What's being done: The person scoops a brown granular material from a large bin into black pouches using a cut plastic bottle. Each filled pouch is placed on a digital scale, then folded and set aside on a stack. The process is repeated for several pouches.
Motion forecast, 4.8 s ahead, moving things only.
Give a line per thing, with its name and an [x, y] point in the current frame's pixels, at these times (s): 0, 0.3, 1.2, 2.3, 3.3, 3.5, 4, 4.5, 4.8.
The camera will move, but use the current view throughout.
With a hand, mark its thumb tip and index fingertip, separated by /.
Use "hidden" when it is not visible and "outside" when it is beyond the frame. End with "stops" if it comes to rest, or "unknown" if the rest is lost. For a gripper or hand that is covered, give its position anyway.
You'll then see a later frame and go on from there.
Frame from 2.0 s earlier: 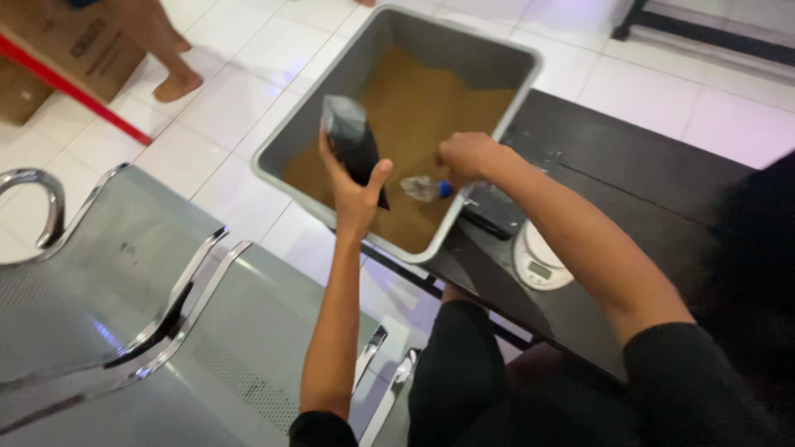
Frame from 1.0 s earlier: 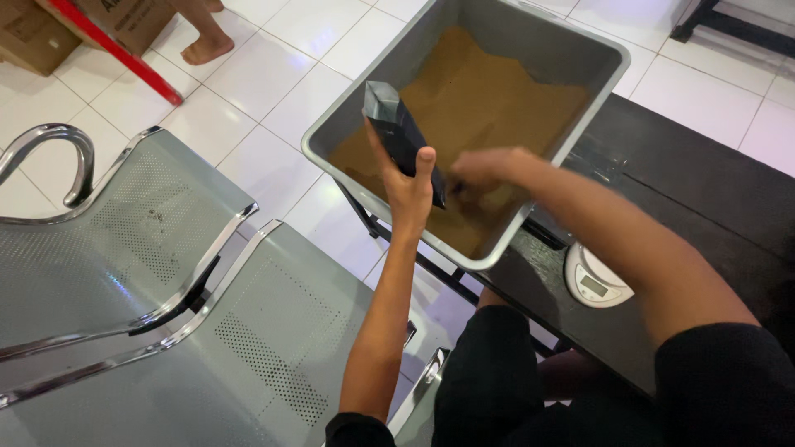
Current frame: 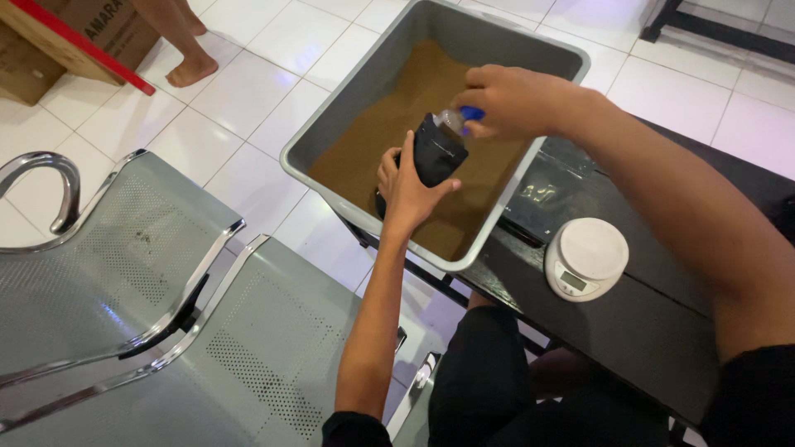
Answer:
black stand-up pouch: [434, 154] [422, 150] [426, 148] [409, 144] [433, 156] [425, 154] [396, 145] [414, 146] [427, 153]
cut plastic bottle scoop with blue cap: [455, 122] [468, 85] [488, 119] hidden [455, 123] [442, 112] [454, 112] [464, 112] [469, 98]
left hand: [459, 181]/[410, 133] [450, 171]/[397, 130] [452, 173]/[400, 129] [441, 155]/[379, 124] [459, 183]/[410, 133] [453, 173]/[398, 131] [426, 151]/[364, 128] [439, 165]/[386, 125] [448, 174]/[406, 133]
right hand: [466, 131]/[457, 108] [493, 85]/[474, 63] [513, 108]/[497, 105] [452, 197]/[456, 194] [464, 123]/[456, 108] [459, 111]/[448, 87] [435, 166]/[434, 155] [484, 111]/[478, 101] [486, 98]/[481, 85]

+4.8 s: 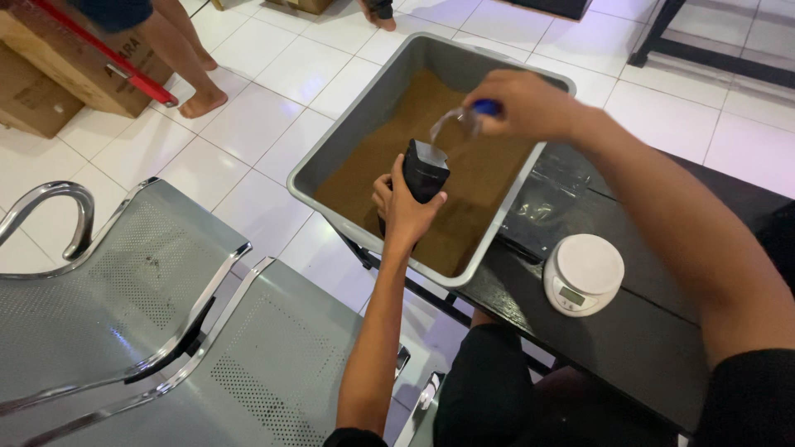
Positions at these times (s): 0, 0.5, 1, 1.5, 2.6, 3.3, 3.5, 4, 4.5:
black stand-up pouch: [422, 175] [401, 168] [397, 168] [426, 178] [414, 170] [424, 178] [420, 177] [415, 171] [591, 176]
cut plastic bottle scoop with blue cap: [460, 124] [444, 124] [455, 122] [468, 118] hidden [437, 145] [454, 121] [463, 159] [471, 193]
left hand: [443, 194]/[403, 157] [430, 181]/[370, 156] [420, 181]/[365, 154] [446, 198]/[407, 160] [436, 187]/[384, 154] [445, 200]/[404, 158] [443, 194]/[397, 155] [458, 184]/[382, 144] [556, 185]/[559, 155]
right hand: [475, 124]/[470, 112] [456, 132]/[453, 113] [426, 183]/[434, 175] [494, 116]/[478, 100] [435, 181]/[441, 174] [446, 151]/[434, 128] [465, 127]/[458, 106] [441, 200]/[442, 190] [618, 203]/[628, 196]

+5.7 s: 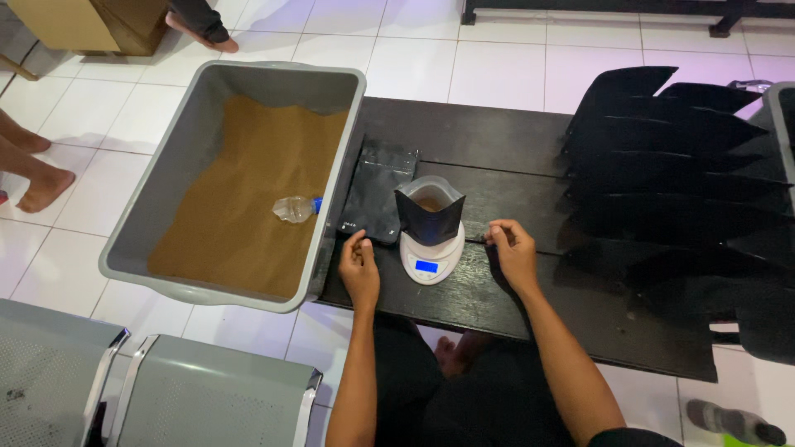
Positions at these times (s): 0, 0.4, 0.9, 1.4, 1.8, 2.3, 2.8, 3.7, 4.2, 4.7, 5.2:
black stand-up pouch: [430, 215] [430, 215] [373, 224] [340, 239] [321, 240] [324, 240] [355, 232] [433, 221] [433, 221] [429, 225] [442, 247]
left hand: [365, 241]/[361, 231] [391, 232]/[376, 209] [360, 249]/[361, 246] [352, 266]/[350, 268] [342, 264]/[343, 267] [341, 266]/[338, 266] [340, 258]/[335, 255] [368, 249]/[359, 229] [369, 248]/[365, 231] [402, 226]/[400, 222] [450, 265]/[430, 249]
right hand: [494, 226]/[490, 223] [459, 234]/[461, 222] [410, 275]/[428, 228] [379, 272]/[387, 222] [359, 274]/[363, 228] [364, 268]/[363, 223] [398, 246]/[402, 241] [498, 234]/[492, 225] [489, 237]/[483, 231] [458, 227]/[462, 210] [444, 263]/[453, 243]

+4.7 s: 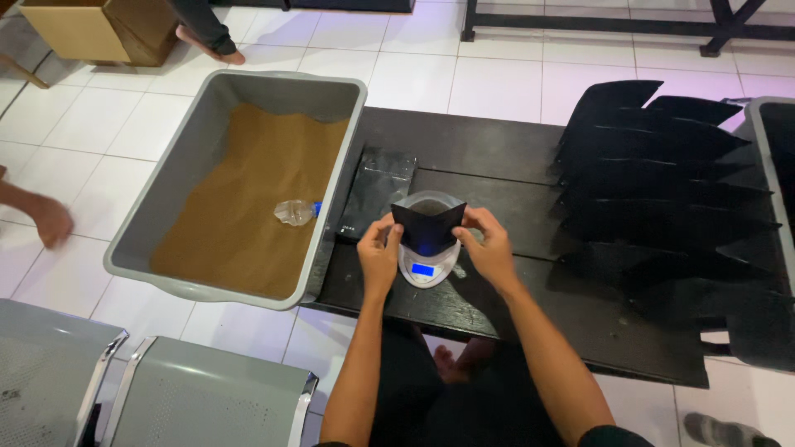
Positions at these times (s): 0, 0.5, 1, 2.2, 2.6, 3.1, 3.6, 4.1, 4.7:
black stand-up pouch: [427, 226] [440, 247] [444, 268] [437, 266] [440, 267] [440, 269] [447, 270] [466, 255] [513, 276]
left hand: [400, 226]/[399, 223] [447, 263]/[427, 248] [442, 257]/[431, 253] [416, 250]/[415, 253] [425, 252]/[423, 245] [441, 255]/[436, 253] [453, 255]/[450, 251] [449, 224]/[454, 258] [510, 284]/[493, 228]
right hand: [454, 227]/[459, 211] [441, 261]/[450, 242] [450, 257]/[458, 257] [446, 243]/[452, 245] [457, 246]/[459, 248] [457, 244]/[451, 244] [451, 252]/[454, 248] [491, 238]/[486, 224] [532, 281]/[539, 268]

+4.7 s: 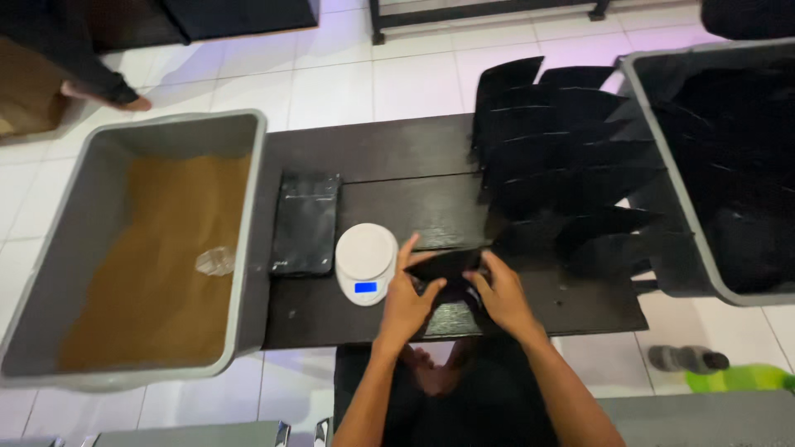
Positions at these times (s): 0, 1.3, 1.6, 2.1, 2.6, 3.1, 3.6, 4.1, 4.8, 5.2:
black stand-up pouch: [450, 274] [614, 294] [614, 298] [608, 298] hidden hidden hidden hidden hidden hidden
black stand-up pouch: [306, 223] [306, 223] [306, 223] [306, 223] [306, 223] [306, 223] [304, 225] [290, 252] [301, 286] [317, 285]
left hand: [443, 286]/[415, 235] [594, 301]/[597, 275] [595, 302]/[595, 277] [578, 302]/[568, 274] [337, 289]/[325, 279] [290, 323]/[280, 314] [305, 294]/[298, 285] [296, 293]/[281, 282] [349, 318]/[311, 301] [349, 324]/[337, 303]
right hand: [470, 274]/[474, 259] [596, 305]/[650, 290] [594, 308]/[641, 295] [601, 326]/[660, 325] [364, 270]/[365, 244] [309, 274]/[307, 256] [309, 273]/[313, 260] [304, 309]/[308, 305] [356, 307]/[339, 298] [355, 338]/[347, 304]

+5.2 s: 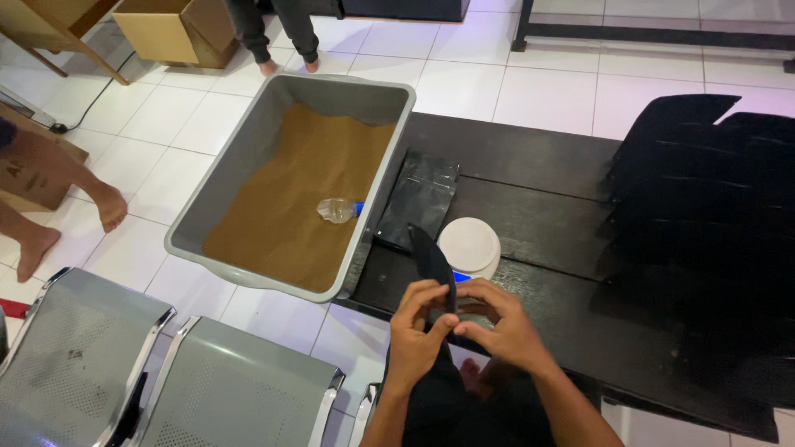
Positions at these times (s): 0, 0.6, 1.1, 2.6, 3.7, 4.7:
black stand-up pouch: [434, 267] [432, 291] [440, 287] [463, 263] [488, 248] [259, 201]
left hand: [456, 314]/[448, 290] [441, 315]/[439, 319] [450, 311]/[436, 291] [414, 241]/[398, 231] [443, 262]/[429, 213] [286, 193]/[213, 182]
right hand: [454, 329]/[453, 295] [460, 309]/[457, 305] [483, 303]/[482, 300] [523, 345]/[498, 277] [536, 277]/[531, 252] [368, 211]/[359, 197]

